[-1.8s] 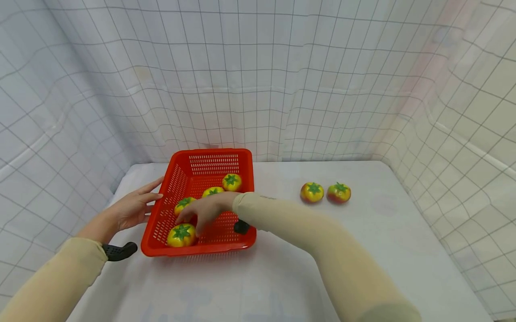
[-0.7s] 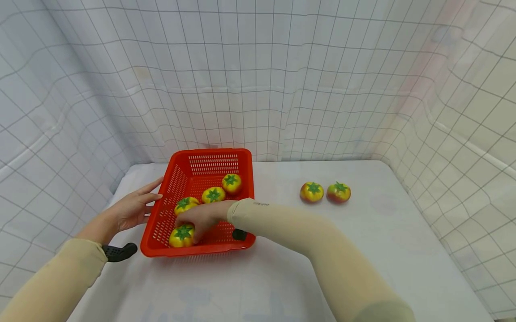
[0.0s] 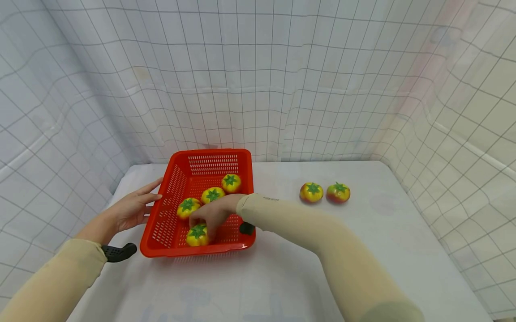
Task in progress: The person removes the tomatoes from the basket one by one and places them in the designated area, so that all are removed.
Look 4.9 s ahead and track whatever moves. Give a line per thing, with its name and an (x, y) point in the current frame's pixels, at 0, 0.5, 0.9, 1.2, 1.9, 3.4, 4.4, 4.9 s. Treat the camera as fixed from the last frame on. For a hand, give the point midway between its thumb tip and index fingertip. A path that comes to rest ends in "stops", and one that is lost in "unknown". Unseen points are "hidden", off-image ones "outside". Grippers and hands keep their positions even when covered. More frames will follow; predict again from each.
yellow-red tomato: (198, 235) (198, 232) (201, 222) (201, 216) (226, 188) (296, 164) (333, 163) (346, 165)
right hand: (192, 236) (191, 233) (194, 222) (195, 215) (220, 186) (289, 163) (325, 163) (338, 165)

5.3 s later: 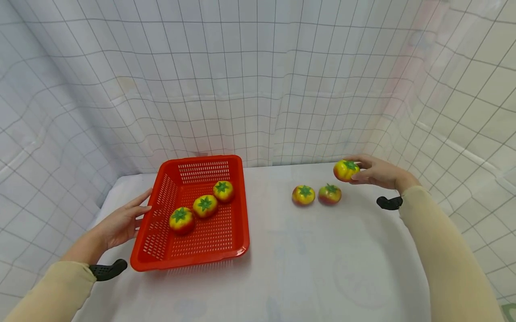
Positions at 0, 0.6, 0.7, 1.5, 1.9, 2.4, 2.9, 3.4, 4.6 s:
yellow-red tomato: (347, 171) (353, 175) (354, 176) (357, 185) (357, 189) stops
right hand: (339, 169) (344, 174) (346, 175) (349, 185) (349, 189) (349, 191) (349, 191) (350, 191) (364, 187)

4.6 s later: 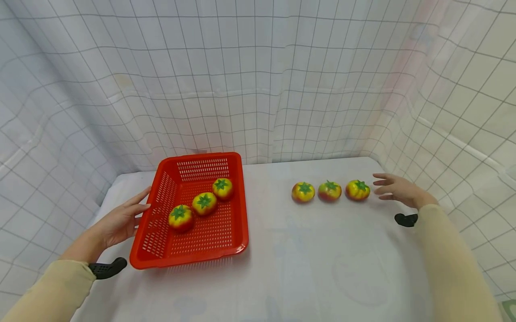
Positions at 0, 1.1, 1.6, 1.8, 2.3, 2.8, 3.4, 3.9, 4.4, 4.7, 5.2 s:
right hand: (365, 183) (325, 163) (289, 168) (275, 170) (239, 171) (213, 174) (181, 191) (170, 204) (169, 210) (169, 214) (170, 218)

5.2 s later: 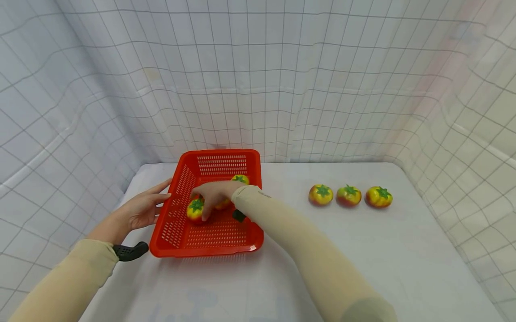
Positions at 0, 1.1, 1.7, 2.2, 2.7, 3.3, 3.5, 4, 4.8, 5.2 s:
yellow-red tomato: (198, 210) (197, 204) (205, 190) (219, 187) (236, 181) (263, 179) (274, 182) (291, 195) (309, 215) (317, 218)
right hand: (188, 209) (188, 206) (196, 192) (209, 187) (227, 182) (252, 181) (263, 183) (280, 196) (297, 212) (306, 215)

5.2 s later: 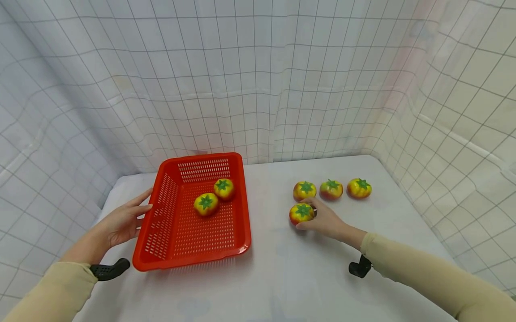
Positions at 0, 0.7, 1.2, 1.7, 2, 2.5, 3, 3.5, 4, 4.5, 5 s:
yellow-red tomato: (302, 215) (309, 214) stops
right hand: (290, 213) (298, 213) (299, 213) (300, 213) (300, 213) (300, 214) (301, 214) (307, 212) (321, 196) (289, 179) (254, 182)

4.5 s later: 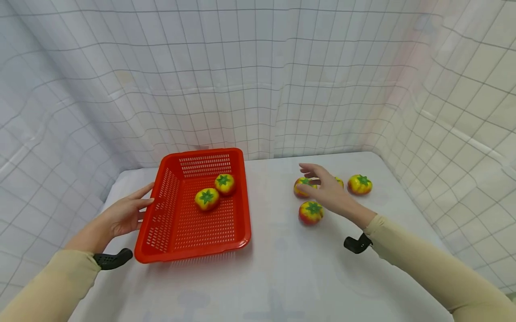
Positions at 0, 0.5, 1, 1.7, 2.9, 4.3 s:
right hand: (290, 175) (255, 177) (233, 176) (206, 171) (186, 176) (192, 198)

